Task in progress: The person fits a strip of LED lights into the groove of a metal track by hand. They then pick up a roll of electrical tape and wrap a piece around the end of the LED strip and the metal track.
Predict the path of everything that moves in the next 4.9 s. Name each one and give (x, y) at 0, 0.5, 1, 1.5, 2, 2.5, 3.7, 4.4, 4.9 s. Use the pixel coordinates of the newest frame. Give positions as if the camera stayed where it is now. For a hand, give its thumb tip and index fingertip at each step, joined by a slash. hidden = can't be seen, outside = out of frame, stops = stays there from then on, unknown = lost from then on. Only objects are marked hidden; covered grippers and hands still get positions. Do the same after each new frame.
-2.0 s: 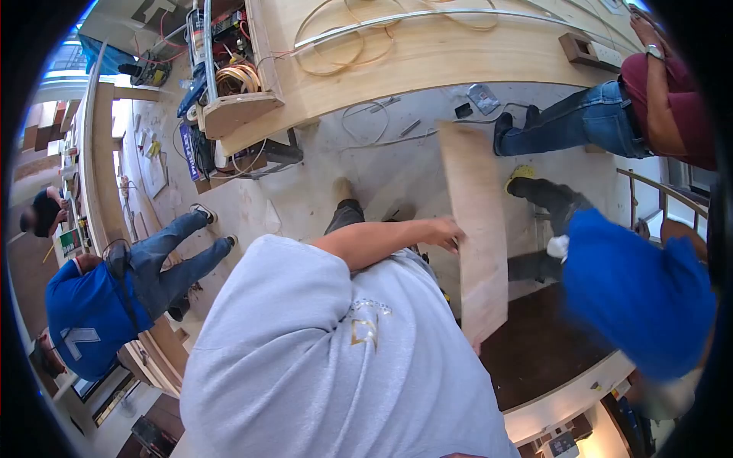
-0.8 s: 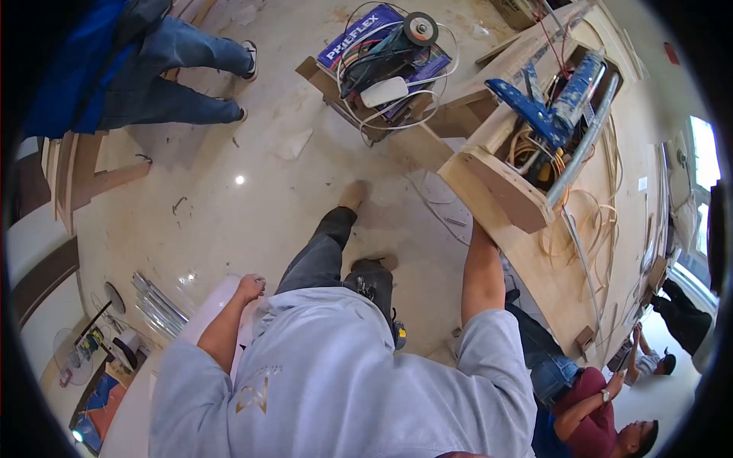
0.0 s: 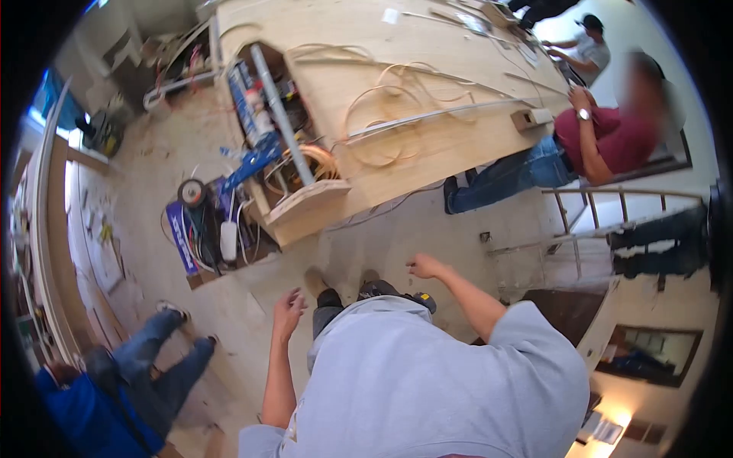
long silver metal track: (441, 112) (441, 112) (447, 115) (450, 122) (457, 124) (474, 119) (490, 117) (485, 116) (482, 115)
thin metal track with fitted LED strip: (533, 82) (533, 82) (533, 82) (533, 82) (533, 82) (533, 82) (532, 79) (504, 57) (483, 57)
left hand: (300, 296)/(300, 291) (412, 167)/(409, 159) (390, 138)/(386, 123) (372, 134)/(371, 132) (373, 137)/(372, 134) (379, 137)/(375, 132) (391, 106)/(386, 108) (405, 106)/(402, 107) (409, 113)/(407, 113)
right hand: (406, 270)/(404, 265) (425, 205)/(423, 203) (453, 127)/(449, 128) (408, 133)/(402, 129) (370, 61)/(368, 56) (394, 65)/(388, 61) (490, 80)/(491, 80) (426, 50)/(427, 51) (432, 51)/(428, 47)

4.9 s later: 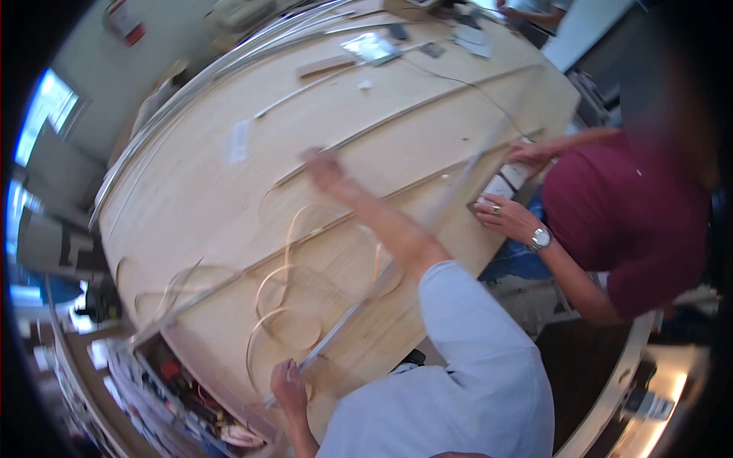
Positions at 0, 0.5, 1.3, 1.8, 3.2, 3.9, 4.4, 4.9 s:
long silver metal track: (429, 218) (405, 249) (380, 296) stops
thin metal track with fitted LED strip: (401, 112) (386, 118) (392, 148) (281, 215) outside outside outside outside
left hand: (293, 365)/(292, 362) (293, 370)/(291, 368) (246, 220)/(256, 201) (117, 328)/(121, 314) unknown
right hand: (311, 168)/(303, 163) (325, 154)/(320, 153) (181, 323)/(179, 319) (353, 175)/(341, 155) (148, 362)/(139, 366) (180, 455)/(174, 450) outside outside

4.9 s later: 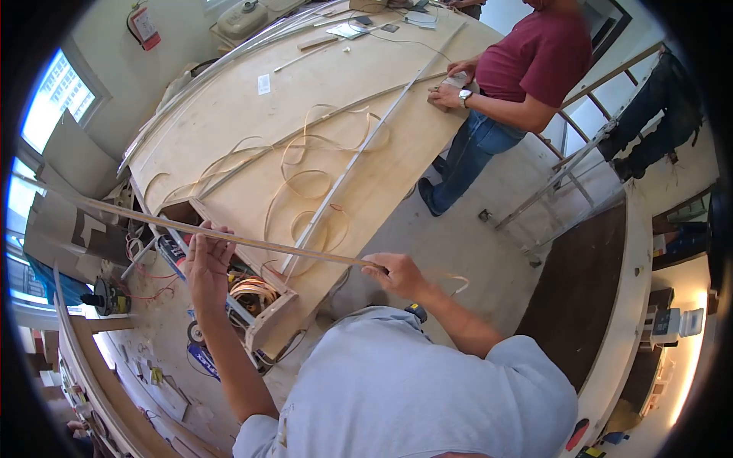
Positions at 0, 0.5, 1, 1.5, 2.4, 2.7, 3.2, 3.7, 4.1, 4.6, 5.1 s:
long silver metal track: (361, 149) (361, 149) (361, 149) (361, 149) (361, 149) (361, 149) (361, 149) (361, 149) (361, 149) (359, 148) (341, 148)
thin metal track with fitted LED strip: (223, 236) (241, 228) (228, 339) (165, 371) (293, 191) (312, 175) (308, 176) (282, 165) (271, 168) (238, 211) (239, 207)
left hand: (196, 236)/(207, 224) (173, 209)/(177, 179) (152, 327)/(140, 307) (204, 396)/(197, 383) (267, 400)/(267, 393) (258, 382)/(257, 374) (246, 341)/(248, 340) (217, 297)/(220, 294) (213, 292)/(213, 286) (218, 295)/(214, 293) (220, 303)/(217, 307)
right hand: (366, 270)/(371, 266) (379, 272)/(375, 261) (364, 320)/(351, 311) (378, 327)/(370, 318) (383, 325)/(378, 319) (385, 308)/(380, 304) (387, 274)/(382, 274) (366, 239)/(365, 246) (346, 213)/(347, 217) (339, 196)/(332, 191) (326, 175)/(321, 174)

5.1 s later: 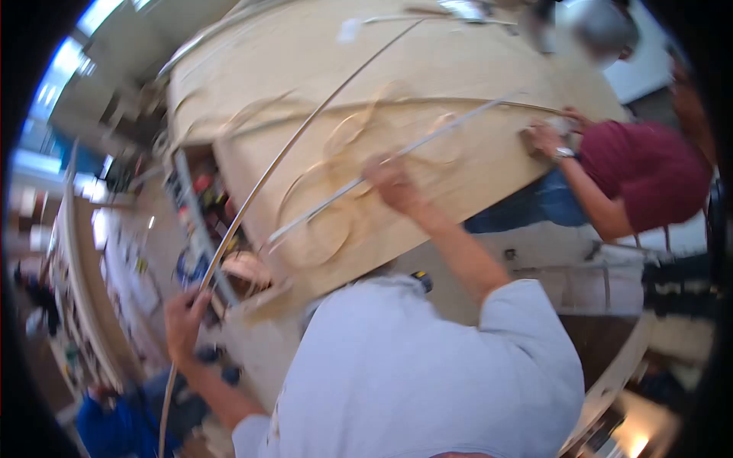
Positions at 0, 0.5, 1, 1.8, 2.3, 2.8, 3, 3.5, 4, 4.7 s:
long silver metal track: (403, 152) (464, 137) (428, 141) (371, 149) (391, 131) (305, 170) (233, 213) (218, 235) (227, 234) (241, 222)
thin metal track with fitted LED strip: (258, 189) (330, 155) (366, 164) (328, 170) (354, 160) (295, 189) (226, 240) (197, 263) (202, 260) (213, 248)
left hand: (206, 295)/(203, 293) (206, 278)/(209, 274) (258, 234)/(255, 234) (250, 234)/(243, 212) (172, 265)/(168, 254) (159, 281)/(155, 269) (144, 301)/(124, 298) (125, 342)/(125, 326) (132, 338)/(130, 325) (142, 318)/(137, 309)
right hand: (372, 180)/(367, 177) (355, 209)/(366, 201) (319, 215)/(329, 203) (270, 219)/(276, 206) (410, 141)/(430, 130) (387, 137)/(385, 138) (410, 114)/(403, 114) (416, 116)/(406, 116) stops

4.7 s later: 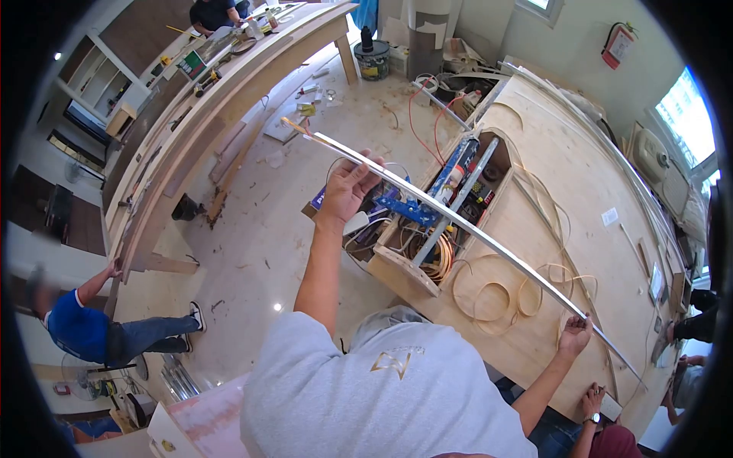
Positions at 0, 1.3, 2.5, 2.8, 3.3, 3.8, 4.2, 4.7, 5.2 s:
long silver metal track: (481, 235) (558, 295) (517, 266) (451, 232) (431, 233) (457, 243) (546, 287) (537, 274) (513, 263)
thin metal track with fitted LED strip: (460, 222) (552, 290) (510, 261) (447, 218) (437, 209) (475, 234) (545, 290) (533, 277) (513, 263)
left hand: (364, 165)/(368, 154) (349, 151)/(361, 149) (359, 163)/(365, 159) (334, 159)/(337, 150) (277, 153)/(291, 139) (291, 159)/(298, 150) (329, 146)/(341, 145) (298, 127)/(305, 127) (328, 149)/(336, 144)
right hand: (589, 318)/(587, 313) (571, 308)/(569, 308) (556, 309)/(552, 309) (581, 322)/(579, 315) (585, 324)/(583, 318) (576, 318)/(574, 317) (573, 297)/(564, 292) (570, 291)/(561, 284) (542, 283)/(537, 282)

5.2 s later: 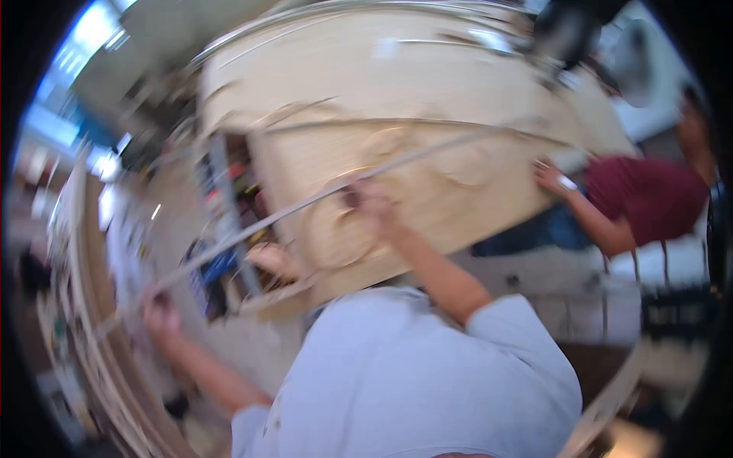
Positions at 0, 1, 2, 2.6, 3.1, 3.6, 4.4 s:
long silver metal track: (321, 197) (379, 159) (411, 132) (437, 125) (425, 119) (406, 112) (364, 103)
thin metal track with fitted LED strip: (321, 198) (372, 162) (403, 135) (429, 128) (417, 121) (398, 115) (357, 106)
long metal track with trailing LED strip: (395, 121) (395, 121) (395, 121) (395, 121) (468, 121) (445, 115) (395, 105)
loose curly yellow LED strip: (366, 195) (366, 195) (383, 210) (369, 211) stops
left hand: (148, 296)/(148, 286) (222, 236)/(218, 225) (217, 213)/(207, 197) (289, 180)/(290, 147) (265, 175)/(272, 157) (217, 175)/(219, 161) (225, 148)/(226, 137)
right hand: (351, 186)/(348, 190) (369, 184)/(364, 195) (397, 198)/(399, 186) (462, 145)/(464, 134) (444, 126)/(443, 117) (417, 118)/(411, 107) (368, 113)/(362, 102)

